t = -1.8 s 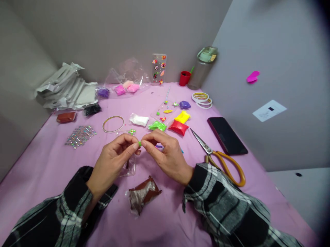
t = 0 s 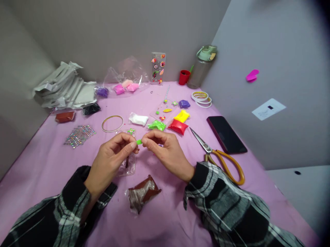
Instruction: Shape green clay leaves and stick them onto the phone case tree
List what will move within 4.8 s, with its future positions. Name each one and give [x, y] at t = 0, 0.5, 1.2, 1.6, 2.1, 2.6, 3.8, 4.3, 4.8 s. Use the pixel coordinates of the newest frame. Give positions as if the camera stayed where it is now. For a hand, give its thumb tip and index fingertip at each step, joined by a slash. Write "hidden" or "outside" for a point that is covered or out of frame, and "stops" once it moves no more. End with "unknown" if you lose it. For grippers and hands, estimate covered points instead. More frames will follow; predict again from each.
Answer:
right hand: [141, 140]/[143, 146] [140, 142]/[140, 148] [140, 146]/[140, 150] [138, 146]/[139, 150] [141, 143]/[143, 147] stops

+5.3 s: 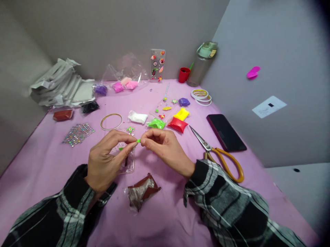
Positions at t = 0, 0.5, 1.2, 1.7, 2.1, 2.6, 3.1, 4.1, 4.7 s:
small green clay leaf: [138, 141] [138, 140] [138, 140] [138, 141] [137, 142] [130, 134] [136, 140] [137, 141] [138, 145]
left hand: [135, 142]/[137, 142] [135, 142]/[136, 141] [136, 142]/[137, 141] [136, 140]/[135, 148] [135, 139]/[136, 148] [126, 133]/[126, 140] [133, 137]/[133, 144] [137, 141]/[136, 144] [138, 144]/[136, 148]
right hand: [140, 141]/[142, 145] [140, 140]/[142, 145] [140, 140]/[142, 144] [141, 142]/[141, 145] [140, 142]/[141, 146] [144, 132]/[138, 138] [136, 143]/[139, 147] stops

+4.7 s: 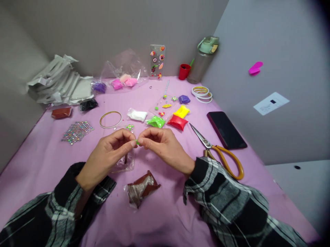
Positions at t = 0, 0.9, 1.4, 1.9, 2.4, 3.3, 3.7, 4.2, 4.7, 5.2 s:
right hand: [135, 140]/[139, 144] [136, 144]/[140, 147] [131, 146]/[139, 148] [133, 147]/[138, 148] [131, 148]/[137, 147] [137, 142]/[136, 142] stops

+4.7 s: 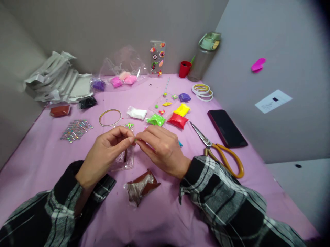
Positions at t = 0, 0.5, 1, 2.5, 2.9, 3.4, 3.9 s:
small green clay leaf: [135, 139] [135, 139] [135, 138] [123, 138] [124, 139] stops
left hand: [136, 137]/[134, 140] [136, 137]/[134, 140] [135, 137]/[134, 140] [124, 139]/[123, 145] [122, 140]/[123, 145] [124, 141]/[125, 144] [125, 141]/[123, 142]
right hand: [137, 139]/[138, 142] [136, 141]/[137, 142] [136, 139]/[137, 142] [134, 146]/[132, 148] stops

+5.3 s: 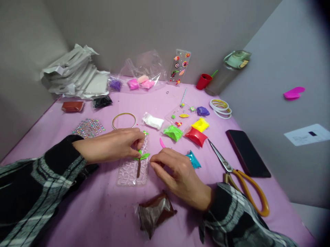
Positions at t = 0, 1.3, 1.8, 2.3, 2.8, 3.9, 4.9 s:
small green clay leaf: [140, 152] [141, 153] [140, 152] [140, 152] [140, 152] [139, 156] [144, 121]
clear phone case with clay tree: [134, 160] [134, 160] [134, 160] [134, 160] [134, 160] [134, 160] [139, 118]
left hand: [138, 154]/[137, 149] [139, 151]/[134, 146] [139, 151]/[136, 149] [139, 151]/[136, 148] [138, 153]/[137, 149] [125, 168]/[124, 151] [135, 146]/[138, 133]
right hand: [153, 163]/[150, 166] [155, 162]/[152, 165] [155, 162]/[152, 166] [155, 162]/[152, 165] [155, 162]/[153, 164] [153, 175]/[149, 157] [150, 143]/[149, 138]

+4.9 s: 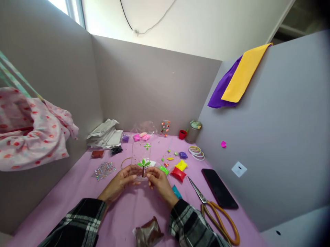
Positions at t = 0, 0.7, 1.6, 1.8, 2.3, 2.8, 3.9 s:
small green clay leaf: [143, 162] [144, 165] [143, 166] [142, 167] [142, 167] [142, 168] [139, 170]
clear phone case with clay tree: [141, 161] [141, 163] [142, 164] [139, 164] [139, 165] [139, 165] [136, 168]
left hand: [139, 176]/[140, 169] [142, 180]/[140, 173] [144, 180]/[138, 171] [143, 178]/[138, 169] [144, 180]/[136, 163] [143, 179]/[138, 164] [139, 173]/[136, 165]
right hand: [146, 174]/[146, 173] [146, 175]/[146, 173] [145, 178]/[146, 176] [144, 179]/[145, 177] [144, 179]/[145, 178] [144, 179]/[145, 178] [142, 181]/[143, 181]

